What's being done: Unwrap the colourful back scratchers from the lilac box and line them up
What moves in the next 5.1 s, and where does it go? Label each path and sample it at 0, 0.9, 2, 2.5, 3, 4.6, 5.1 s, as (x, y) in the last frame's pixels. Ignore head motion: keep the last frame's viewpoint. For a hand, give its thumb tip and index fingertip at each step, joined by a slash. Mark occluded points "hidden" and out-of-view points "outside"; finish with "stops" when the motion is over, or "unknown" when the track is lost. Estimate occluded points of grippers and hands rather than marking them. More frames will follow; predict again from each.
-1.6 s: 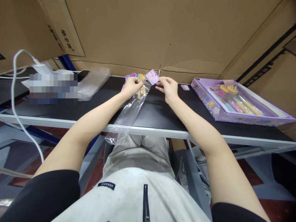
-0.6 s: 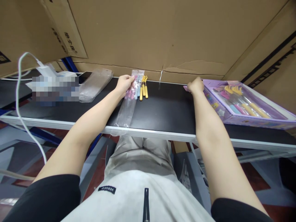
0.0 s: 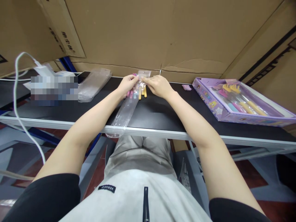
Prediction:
clear plastic sleeve: (129, 106) (115, 57) (94, 84) stops
yellow back scratcher: (249, 102) (249, 102) (249, 102) (249, 102) (249, 102) (244, 97) (247, 89)
clear plastic sleeve: (249, 102) (249, 102) (249, 102) (249, 102) (249, 102) (243, 96) (245, 87)
left hand: (139, 76)/(138, 81) (127, 68)/(119, 54) unknown
right hand: (147, 84)/(139, 75) (163, 86)/(165, 77) (164, 90)/(163, 90) (164, 90)/(164, 88) (166, 89)/(165, 86) (232, 100)/(245, 95) (232, 70)/(239, 73)

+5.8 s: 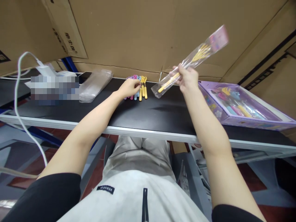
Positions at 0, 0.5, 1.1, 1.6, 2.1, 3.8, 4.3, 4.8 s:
yellow back scratcher: (185, 68) (172, 84) (161, 80) (125, 71) (126, 79) (128, 85) stops
clear plastic sleeve: (190, 63) (177, 80) (171, 83) (185, 80) (184, 81) (173, 93) (173, 93) (172, 98)
pink header card: (219, 38) (199, 69) (207, 77) (212, 82) (210, 80) (188, 74) (188, 74) (178, 74)
left hand: (141, 88)/(140, 90) (154, 96)/(151, 95) (144, 80)/(141, 83) (122, 71)/(118, 70) (123, 82)/(120, 81) unknown
right hand: (176, 62)/(177, 66) (168, 70)/(168, 79) (197, 77)/(194, 74) (212, 80)/(204, 77) (209, 79)/(203, 73) (192, 71)/(186, 73) (190, 72)/(185, 73) (178, 74)/(178, 77)

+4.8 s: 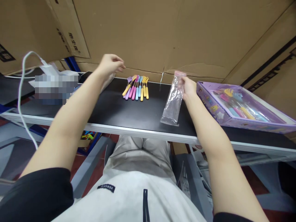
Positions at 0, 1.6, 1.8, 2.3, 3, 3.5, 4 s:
clear plastic sleeve: (174, 99) (137, 108) (139, 108) (133, 103) (134, 103) stops
pink header card: (180, 75) (156, 83) (155, 83) (172, 87) (187, 90) stops
right hand: (179, 75)/(180, 78) (157, 80)/(162, 83) (155, 81)/(161, 84) unknown

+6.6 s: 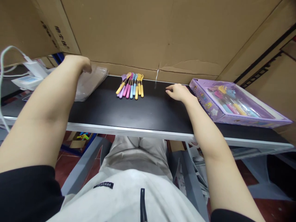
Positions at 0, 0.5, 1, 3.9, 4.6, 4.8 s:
pink header card: hidden hidden hidden hidden (203, 69) (200, 74)

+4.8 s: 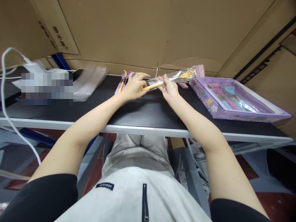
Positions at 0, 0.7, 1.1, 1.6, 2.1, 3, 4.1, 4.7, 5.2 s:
yellow back scratcher: (168, 81) (152, 70) (133, 59) (125, 65) (133, 80) (134, 80) (133, 95) stops
clear plastic sleeve: (175, 77) (169, 74) (180, 73) (177, 77) (176, 78) (173, 79) (156, 111) (149, 113) (129, 111)
pink header card: (199, 72) (206, 80) (208, 82) (207, 76) (205, 75) (201, 73) (149, 77) (150, 80) (146, 81)
left hand: (150, 90)/(145, 91) (132, 65)/(133, 61) (118, 53)/(118, 52) (130, 66)/(128, 61) (132, 86)/(132, 85) (139, 92)/(138, 87) unknown
right hand: (162, 67)/(161, 75) (187, 74)/(182, 72) (205, 81)/(202, 78) (205, 71)/(197, 71) (202, 69)/(193, 69) (198, 69)/(191, 71) (147, 81)/(153, 82) (151, 75)/(151, 76) (146, 79)/(150, 83)

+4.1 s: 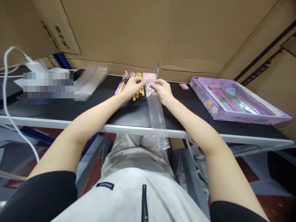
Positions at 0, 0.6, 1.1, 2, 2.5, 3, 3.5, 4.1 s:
clear plastic sleeve: (156, 111) (150, 113) (129, 111) (127, 100) (127, 102) (129, 101) stops
pink header card: (149, 78) (151, 81) (147, 81) (184, 84) stops
right hand: (148, 81)/(153, 83) (152, 75)/(152, 76) (147, 80)/(150, 83) (187, 80)/(190, 78) (181, 87)/(189, 84) (181, 86)/(187, 84) (181, 86)/(187, 84) (154, 79)/(154, 67)

